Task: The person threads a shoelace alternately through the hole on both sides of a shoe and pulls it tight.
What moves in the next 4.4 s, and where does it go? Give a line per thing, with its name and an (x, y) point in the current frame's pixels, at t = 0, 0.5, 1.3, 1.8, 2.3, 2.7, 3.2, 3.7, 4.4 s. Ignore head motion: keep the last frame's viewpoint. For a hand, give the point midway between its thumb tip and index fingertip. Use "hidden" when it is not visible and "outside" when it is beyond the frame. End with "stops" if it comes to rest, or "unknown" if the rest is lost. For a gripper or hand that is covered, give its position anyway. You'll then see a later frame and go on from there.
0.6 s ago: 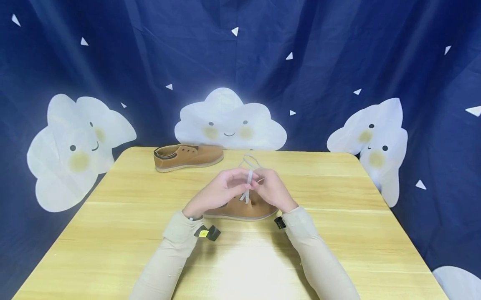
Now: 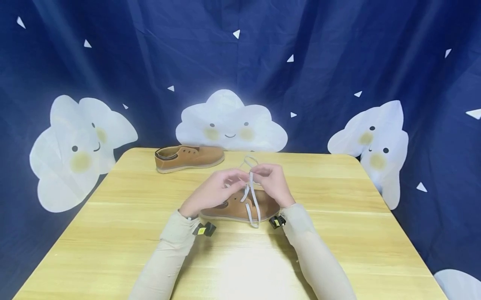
left hand: (245, 181) (236, 189) (245, 195) (241, 196) (241, 195) (234, 205) (233, 227) (228, 230) (228, 229)
right hand: (249, 174) (245, 178) (243, 181) (254, 189) (258, 205) (259, 205) (259, 203) (251, 194) (252, 190)

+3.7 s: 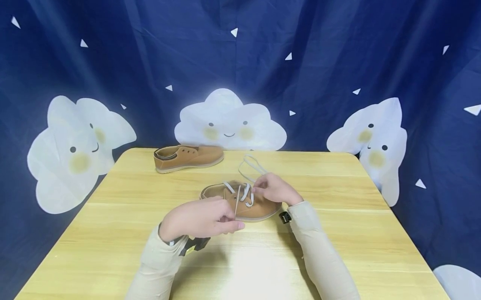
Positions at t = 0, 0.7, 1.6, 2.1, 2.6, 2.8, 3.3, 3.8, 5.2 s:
left hand: (229, 229) (229, 229) (223, 226) (224, 230) (222, 232) (221, 230) (216, 229) (223, 238) (232, 195)
right hand: (251, 193) (252, 189) (245, 190) (249, 187) (257, 202) (257, 203) (256, 204) (248, 191) (240, 185)

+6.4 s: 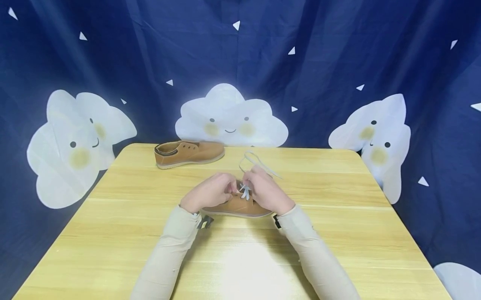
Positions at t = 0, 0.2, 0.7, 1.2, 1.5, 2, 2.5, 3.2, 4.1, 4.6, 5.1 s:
left hand: (231, 195) (231, 195) (231, 196) (231, 196) (232, 194) (233, 199) (228, 204) (219, 217) (215, 220) (239, 205) (232, 202)
right hand: (244, 185) (244, 186) (244, 191) (241, 195) (240, 194) (240, 191) (250, 195) (254, 200) (257, 198) (248, 179) (240, 188)

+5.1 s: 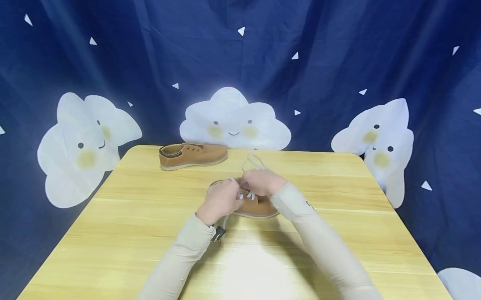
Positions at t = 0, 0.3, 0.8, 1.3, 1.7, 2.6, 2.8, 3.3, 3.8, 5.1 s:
left hand: (236, 204) (236, 204) (234, 205) (230, 208) (228, 211) (237, 206) (234, 201) (235, 204) (234, 190) (223, 163)
right hand: (244, 190) (245, 188) (244, 187) (260, 198) (262, 201) (262, 202) (262, 202) (261, 198) stops

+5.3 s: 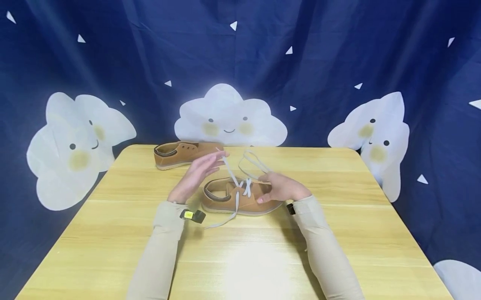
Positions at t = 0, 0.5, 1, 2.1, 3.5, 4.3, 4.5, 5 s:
left hand: (219, 155) (242, 165) (236, 171) (231, 182) (234, 176) (226, 158) (223, 155) (226, 172)
right hand: (254, 191) (236, 175) (243, 166) (238, 183) (246, 178) (256, 196) stops

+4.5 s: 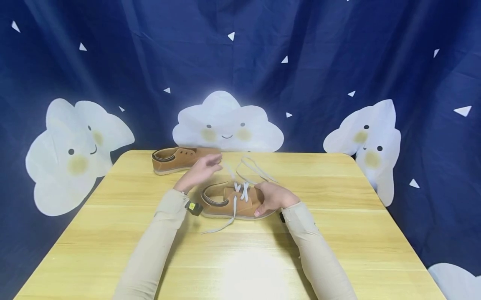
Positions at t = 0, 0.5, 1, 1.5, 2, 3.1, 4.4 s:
brown leather shoe: (238, 202) (237, 202) (237, 202) (237, 203) (237, 203) (239, 202) (294, 194)
white shoelace: (238, 192) (238, 192) (238, 192) (238, 192) (238, 193) (238, 194) (295, 188)
left hand: (221, 161) (224, 177) (233, 179) (228, 181) (221, 177) (209, 206) (262, 199)
right hand: (253, 200) (253, 200) (253, 201) (253, 201) (254, 201) (271, 205) (324, 196)

